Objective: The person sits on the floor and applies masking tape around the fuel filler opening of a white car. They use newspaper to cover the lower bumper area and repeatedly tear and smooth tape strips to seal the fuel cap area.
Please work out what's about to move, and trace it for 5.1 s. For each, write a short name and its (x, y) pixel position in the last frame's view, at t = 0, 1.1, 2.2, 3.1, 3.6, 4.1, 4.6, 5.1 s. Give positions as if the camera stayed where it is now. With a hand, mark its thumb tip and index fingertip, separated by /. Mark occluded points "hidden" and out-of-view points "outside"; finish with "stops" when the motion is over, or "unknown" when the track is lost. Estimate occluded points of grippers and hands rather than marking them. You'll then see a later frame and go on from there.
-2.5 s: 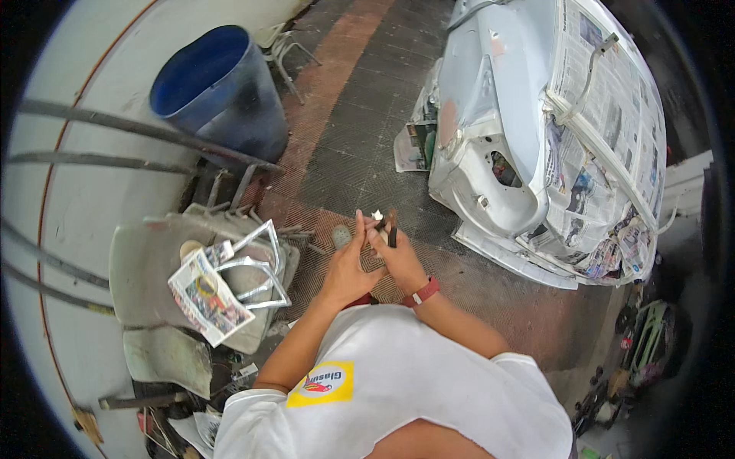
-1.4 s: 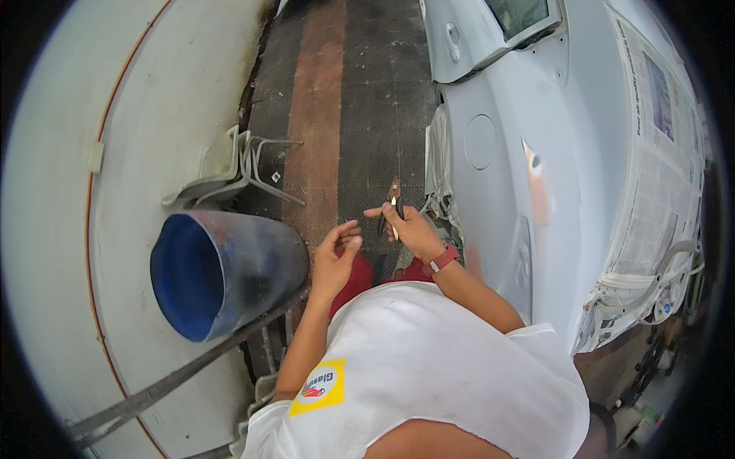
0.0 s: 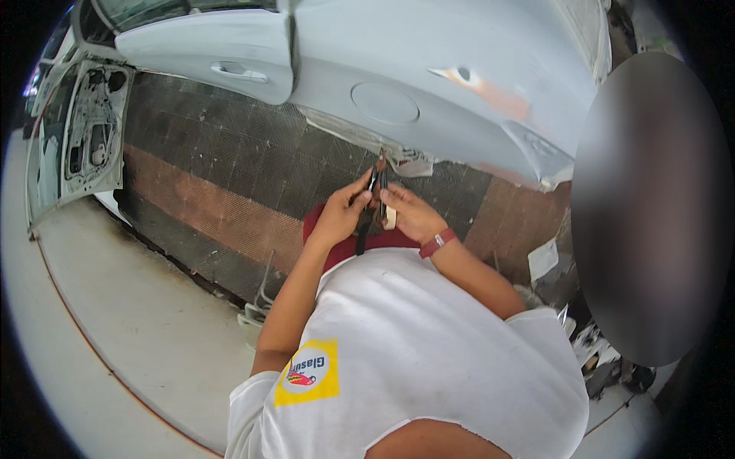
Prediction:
black-handled pliers: (380, 178) (401, 142) (403, 162) (422, 236) (405, 280) (425, 289) (469, 324) hidden
roll of masking tape: (390, 217) (390, 166) hidden hidden hidden hidden (449, 327) (498, 354)
round fuel filler door: (385, 103) (385, 103) (380, 113) (322, 114) (313, 114) stops
left hand: (369, 194)/(369, 169) (264, 203)/(264, 201) (283, 174)/(282, 162) (313, 147)/(316, 131) (296, 133)/(283, 98) (281, 107)/(254, 101) (335, 185)/(326, 158) (365, 163)/(371, 130)
right hand: (381, 191)/(372, 193) (401, 130)/(397, 135) (404, 162)/(392, 174) (421, 232)/(419, 233) (406, 280)/(401, 279) (431, 293)/(425, 288) (468, 327)/(468, 322) (512, 354)/(510, 348)

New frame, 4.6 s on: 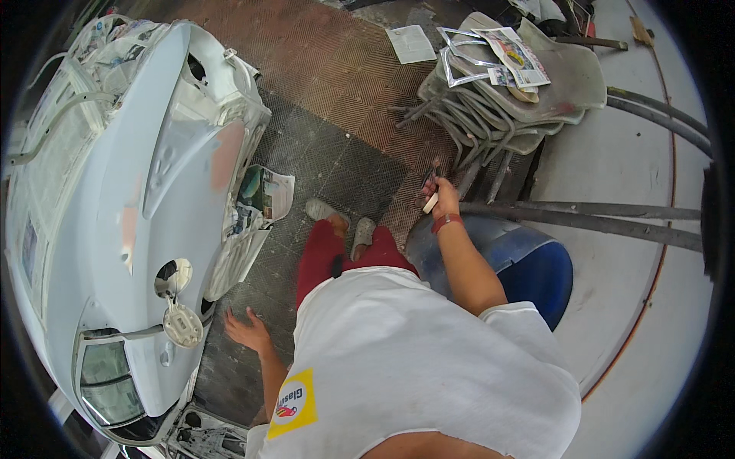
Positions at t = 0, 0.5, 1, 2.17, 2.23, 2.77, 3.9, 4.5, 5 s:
roll of masking tape: (431, 203) (500, 126) (511, 101) (365, 113) (341, 129) (219, 285) (210, 271) (217, 249) (226, 226)
left hand: (245, 310)/(225, 311) (230, 283)/(204, 275) (271, 292)/(252, 300) (313, 244)/(323, 245) (288, 245)/(299, 241) (198, 288)/(200, 281) (184, 285)/(184, 274) (183, 290)/(183, 280) (183, 296)/(180, 286)
right hand: (436, 178)/(431, 177) (502, 107)/(496, 109) (501, 91)/(498, 94) (387, 101)/(384, 102) (350, 132)/(346, 135) (229, 291)/(207, 273) (216, 278)/(204, 263) (221, 255)/(210, 242) (235, 224)/(222, 228)

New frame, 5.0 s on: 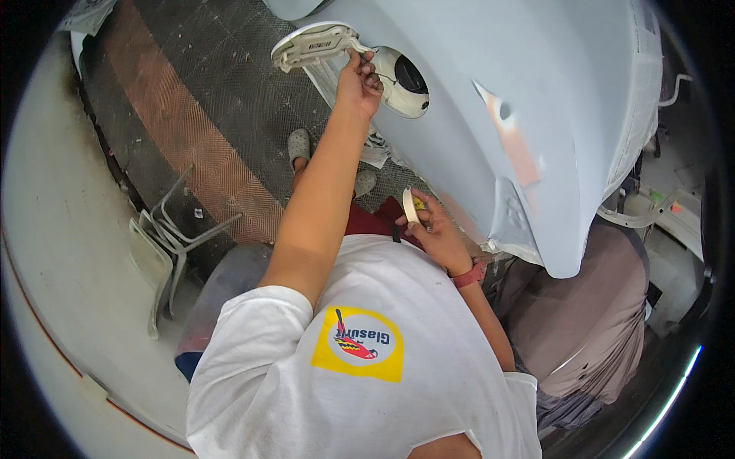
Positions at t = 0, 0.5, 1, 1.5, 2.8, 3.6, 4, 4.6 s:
roll of masking tape: (412, 207) (423, 212) (429, 210) (431, 208) (411, 196) (371, 193) (341, 189) (354, 212)
left hand: (351, 47)/(368, 54) (345, 40)/(358, 55) (343, 52)/(369, 47) (345, 39)/(361, 53) (369, 94)/(373, 91) (391, 70)/(381, 57) (397, 65)/(399, 60) (394, 60)/(392, 53)
right hand: (410, 227)/(411, 191) (424, 231)/(422, 196) (429, 230)/(428, 194) (429, 228)/(429, 194) (409, 213)/(412, 180) (361, 206)/(380, 185) (327, 198)/(353, 179) (341, 219)/(365, 202)

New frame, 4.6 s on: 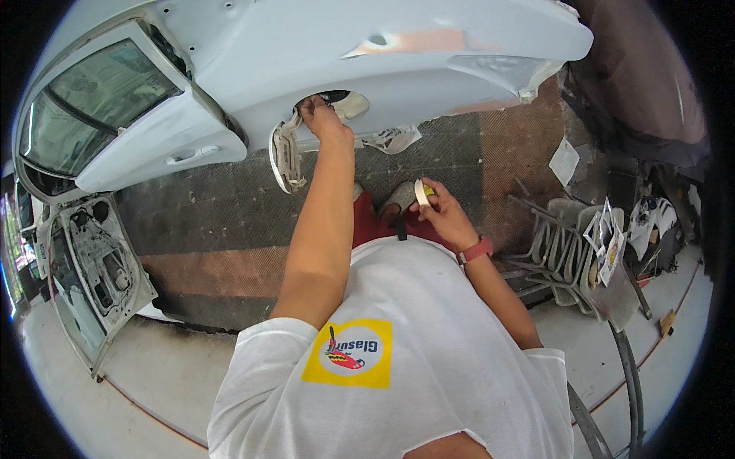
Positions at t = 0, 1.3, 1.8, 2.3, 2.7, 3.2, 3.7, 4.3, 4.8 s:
roll of masking tape: (423, 194) (393, 242) (460, 222) (579, 266) (588, 276) (576, 270) (473, 218) (481, 173) (467, 152)
small torn piece of newspaper: hidden hidden (601, 256) (601, 256) (598, 256) (598, 264) (464, 225) (403, 179) (385, 189)
left hand: (314, 95)/(308, 93) (324, 271)/(319, 272) (327, 228)/(320, 221) (351, 220)/(339, 225) (433, 175)/(419, 170) (423, 216)/(412, 209) (431, 232)/(424, 205) (340, 162)/(339, 151) (342, 174)/(352, 162)
right hand: (421, 208)/(421, 180) (385, 248)/(390, 246) (457, 223)/(453, 212) (581, 247)/(581, 253) (590, 252)/(591, 262) (565, 262)/(570, 263) (488, 209)/(474, 194) (496, 151)/(492, 149) (408, 215)/(431, 158)

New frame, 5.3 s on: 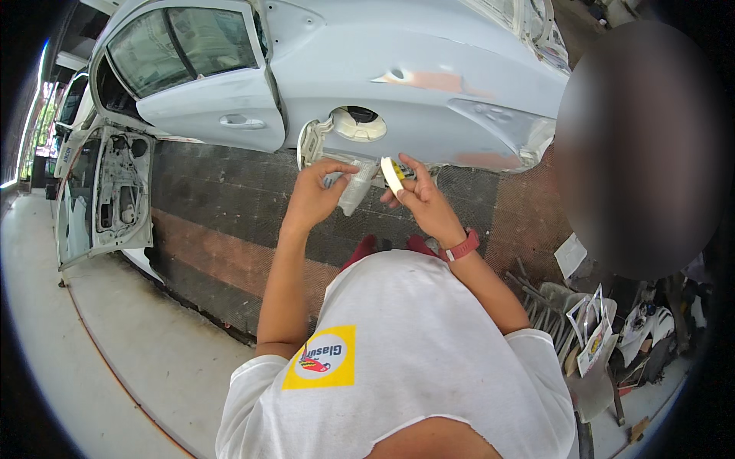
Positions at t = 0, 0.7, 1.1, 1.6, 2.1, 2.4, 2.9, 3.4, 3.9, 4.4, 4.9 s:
roll of masking tape: (393, 176) (391, 195) (390, 202) (390, 209) (389, 218) (377, 229) (357, 247) (378, 218) (403, 182) (406, 200) (400, 200)
small torn piece of newspaper: (357, 189) (373, 195) (363, 217) (365, 228) (344, 209) (344, 224) (344, 239) (331, 223) (362, 241) (369, 210) (343, 226)
left hand: (349, 177)/(353, 169) (367, 185)/(359, 180) (360, 205)/(360, 188) (361, 205)/(358, 197) (322, 183)/(311, 184) (327, 185)/(314, 184) (312, 184)/(302, 185) (283, 180)/(267, 182) (338, 216)/(338, 198) (336, 206)/(338, 197) (324, 203)/(333, 193)
right hand: (398, 189)/(401, 157) (387, 199)/(388, 195) (375, 195)/(382, 198) (369, 203)/(375, 202) (385, 220)/(378, 194) (370, 212)/(356, 189) (352, 230)/(336, 238) (363, 235)/(364, 237) (380, 214)/(382, 203) (384, 222)/(381, 202) (378, 222)/(365, 196)

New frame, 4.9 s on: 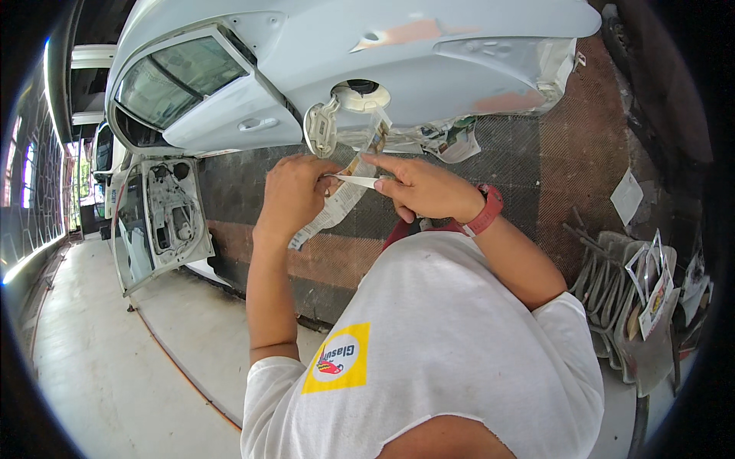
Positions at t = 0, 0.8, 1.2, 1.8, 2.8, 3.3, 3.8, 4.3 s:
roll of masking tape: (405, 161) (395, 164) (398, 176) (420, 175) (446, 199) (489, 206) (453, 160) hidden
small torn piece of newspaper: (341, 199) (334, 225) (359, 222) (360, 222) (385, 248) (345, 208) (422, 194) (438, 165)
left hand: (329, 180)/(335, 169) (324, 206)/(327, 198) (365, 208)/(356, 184) (360, 213)/(362, 199) (385, 236)/(387, 228) (337, 207)/(339, 201) (406, 195)/(416, 183) (434, 160)/(439, 155)
right hand: (380, 187)/(368, 165) (371, 187)/(378, 183) (377, 199)/(385, 195) (399, 200)/(379, 174) (422, 215)/(425, 211) (485, 182)/(489, 181) (436, 180)/(445, 171) (499, 208)/(497, 220)

